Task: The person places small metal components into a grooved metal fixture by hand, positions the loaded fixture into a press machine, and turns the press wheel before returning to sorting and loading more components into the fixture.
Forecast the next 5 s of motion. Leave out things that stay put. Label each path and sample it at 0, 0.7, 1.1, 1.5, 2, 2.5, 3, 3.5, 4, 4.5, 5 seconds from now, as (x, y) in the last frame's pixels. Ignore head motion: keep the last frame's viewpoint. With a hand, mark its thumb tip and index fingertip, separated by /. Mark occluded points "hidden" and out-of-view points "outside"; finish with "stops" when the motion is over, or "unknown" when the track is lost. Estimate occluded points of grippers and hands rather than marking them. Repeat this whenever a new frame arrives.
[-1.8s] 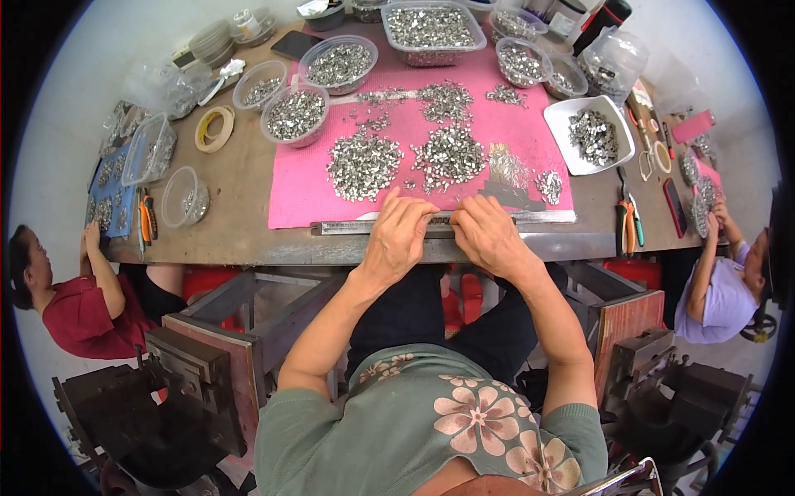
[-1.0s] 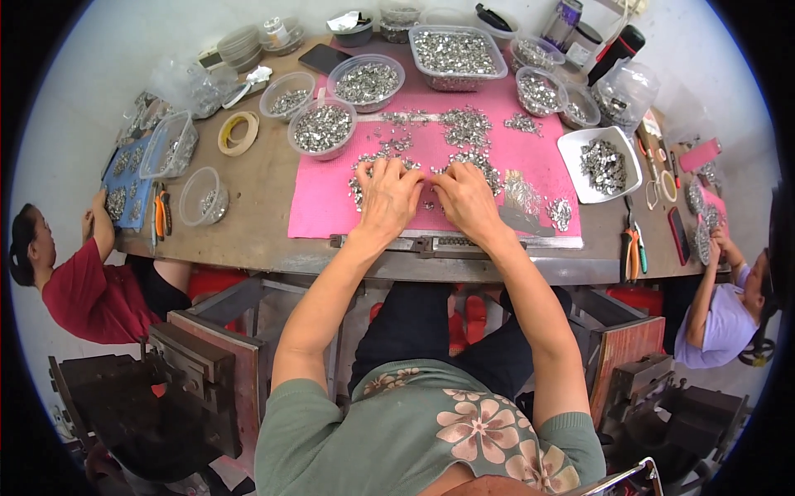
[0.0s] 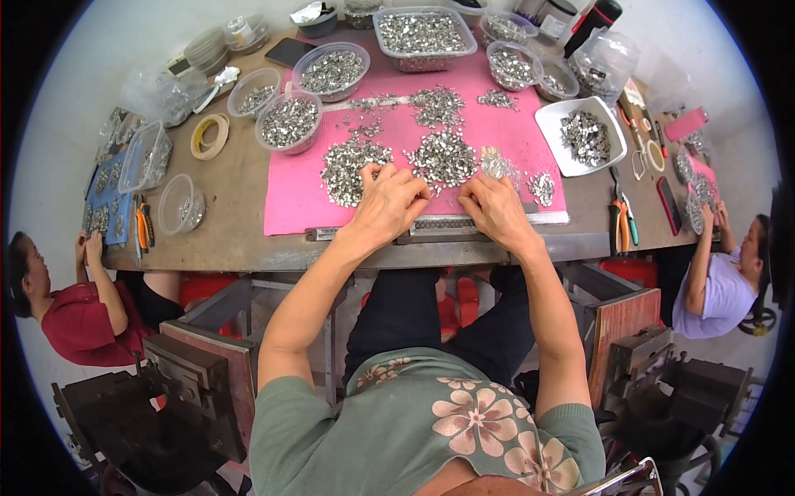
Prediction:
flat metal slide strip: (335, 234) (335, 234) (335, 234) (335, 234) (335, 234) (335, 234) (335, 234) (335, 234) (358, 232) (345, 231) (346, 225)
left hand: (424, 200)/(423, 196) (412, 209)/(410, 203) (408, 210)/(405, 205) (389, 206)/(386, 202) (380, 211)/(379, 208) (439, 225)/(438, 221) (447, 229)/(449, 223) (452, 226)/(448, 215) (422, 237)/(406, 212) (408, 253)/(391, 239) (412, 237)/(403, 217)
right hand: (463, 200)/(468, 197) (452, 233)/(457, 224) (456, 229)/(459, 224) (440, 201)/(441, 196) (390, 183)/(394, 179) (464, 201)/(467, 199) (468, 227)/(468, 221) (480, 226)/(478, 218) (484, 238)/(494, 218) (479, 249)/(493, 235) (484, 234)/(491, 218)

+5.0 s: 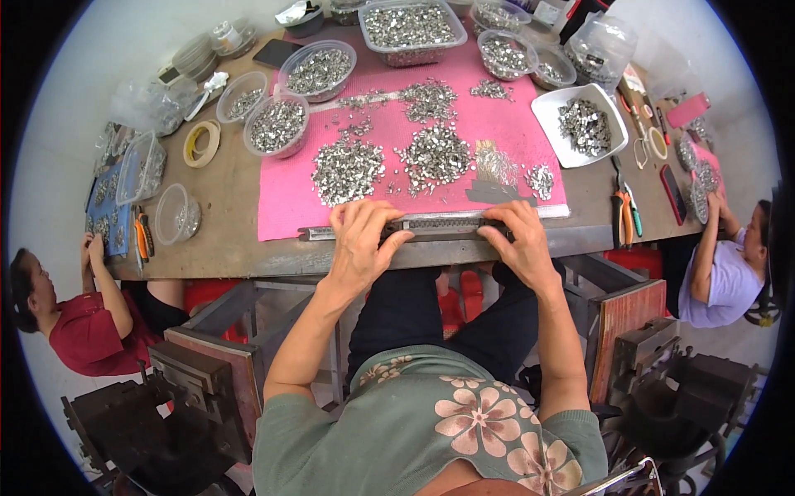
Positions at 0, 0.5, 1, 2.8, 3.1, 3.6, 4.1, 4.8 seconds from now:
grooved metal fixture: (441, 227) (418, 235) stops
left hand: (408, 236)/(397, 216) (401, 220)/(401, 199) (390, 187)/(389, 180) (409, 226)/(408, 216) (405, 220)/(408, 211) (420, 221)/(411, 208) (419, 188)/(416, 183) (413, 203)/(413, 199)
right hand: (482, 230)/(489, 213) (442, 197)/(446, 192) (429, 185)/(426, 177) (428, 195)/(429, 192) (422, 219)/(424, 215) (429, 186)/(432, 181) (442, 188)/(442, 183) (438, 189)/(439, 183)

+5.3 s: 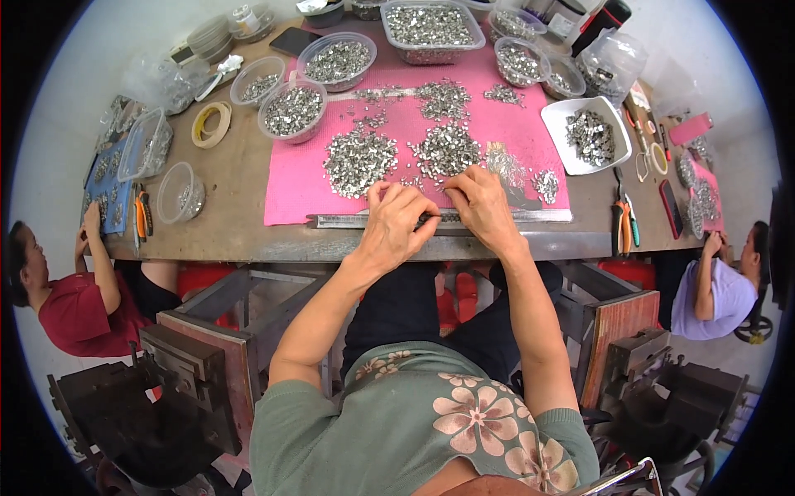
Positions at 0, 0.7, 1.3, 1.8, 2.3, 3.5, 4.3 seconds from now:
left hand: (433, 219)/(431, 213) (434, 187)/(429, 182) (432, 188)/(429, 185) (443, 217)/(440, 214) (439, 197)/(423, 164) (427, 183)/(426, 178) (438, 198)/(440, 190)
right hand: (451, 192)/(449, 186) (448, 217)/(448, 211) (453, 213)/(454, 210) (457, 180)/(460, 177) (452, 183)/(455, 178) (464, 186)/(465, 182) (461, 191)/(461, 187)

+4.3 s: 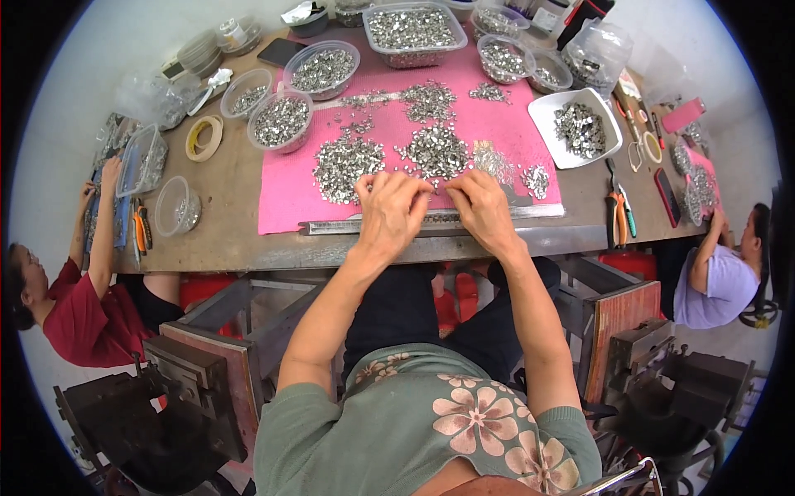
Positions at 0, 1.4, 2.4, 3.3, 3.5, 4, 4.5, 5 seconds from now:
left hand: (427, 200)/(429, 192) (454, 225)/(453, 213) (450, 221)/(446, 212) (456, 224)/(448, 214) (455, 224)/(448, 213) (451, 224)/(450, 212) (446, 222)/(448, 212) (427, 221)/(427, 212)
right hand: (451, 191)/(450, 187) (454, 178)/(457, 172) (470, 209)/(472, 207) (471, 200)/(474, 198) (472, 216)/(474, 214) (470, 217)/(472, 212) (462, 223)/(464, 214) (460, 221)/(465, 211)

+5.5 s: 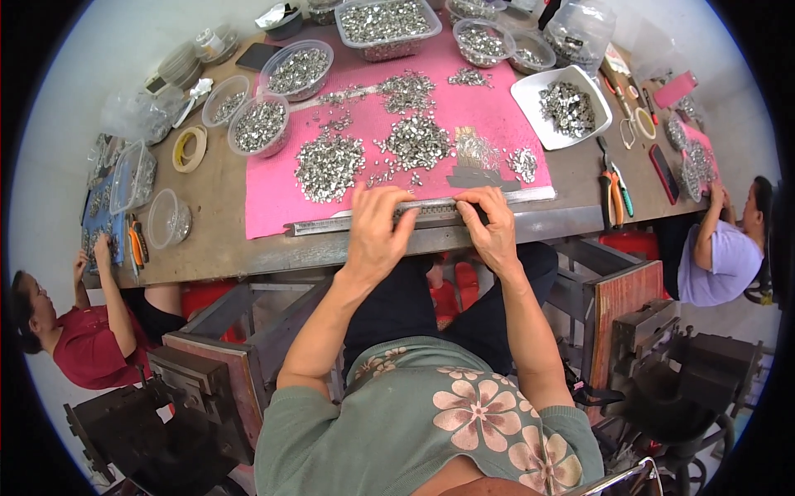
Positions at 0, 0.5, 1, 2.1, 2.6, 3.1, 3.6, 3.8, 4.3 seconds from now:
grooved metal fixture: (431, 215) (428, 216) (452, 214) (429, 220) stops
flat metal slide strip: (330, 224) (334, 228) (420, 214) hidden hidden hidden hidden hidden hidden
left hand: (408, 210)/(402, 198) (320, 242)/(310, 224) (434, 228)/(435, 200) (419, 228)/(420, 213) (367, 183)/(364, 178) (384, 181)/(384, 176) (398, 196)/(403, 194) (396, 193)/(403, 191) (402, 202)/(405, 197)
right hand: (461, 204)/(459, 198) (478, 201)/(479, 190) (490, 214)/(494, 199) (423, 187)/(418, 181) (447, 191)/(453, 187) (454, 190)/(458, 186) (459, 215)/(461, 213) (455, 218)/(459, 214) (468, 144)/(467, 141)

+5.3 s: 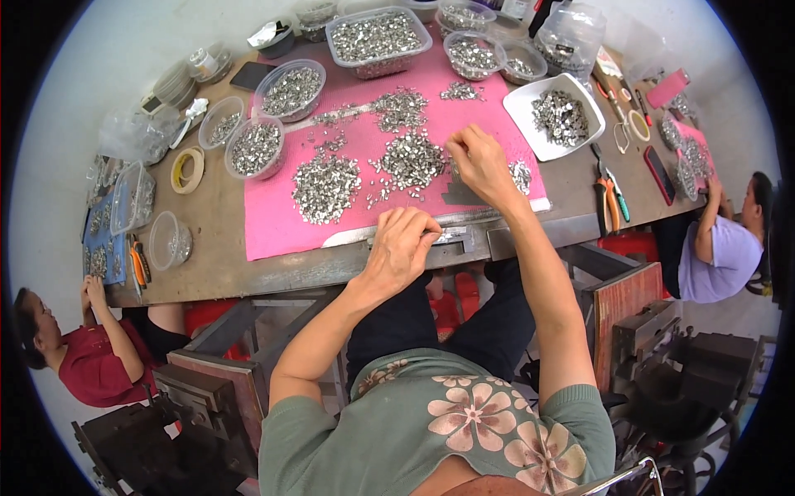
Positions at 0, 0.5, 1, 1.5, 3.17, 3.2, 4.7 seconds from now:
left hand: (434, 234)/(432, 230) (435, 236)/(436, 231) (431, 247)/(431, 216) (428, 244)/(421, 204) (467, 189)/(467, 182) (467, 189)/(467, 182) (433, 230)/(432, 225)
right hand: (450, 145)/(454, 145) (474, 222)/(475, 222) (451, 233)/(453, 228) (444, 233)/(445, 230) (495, 202)/(498, 198) (494, 202)/(498, 198) (450, 235)/(451, 230)

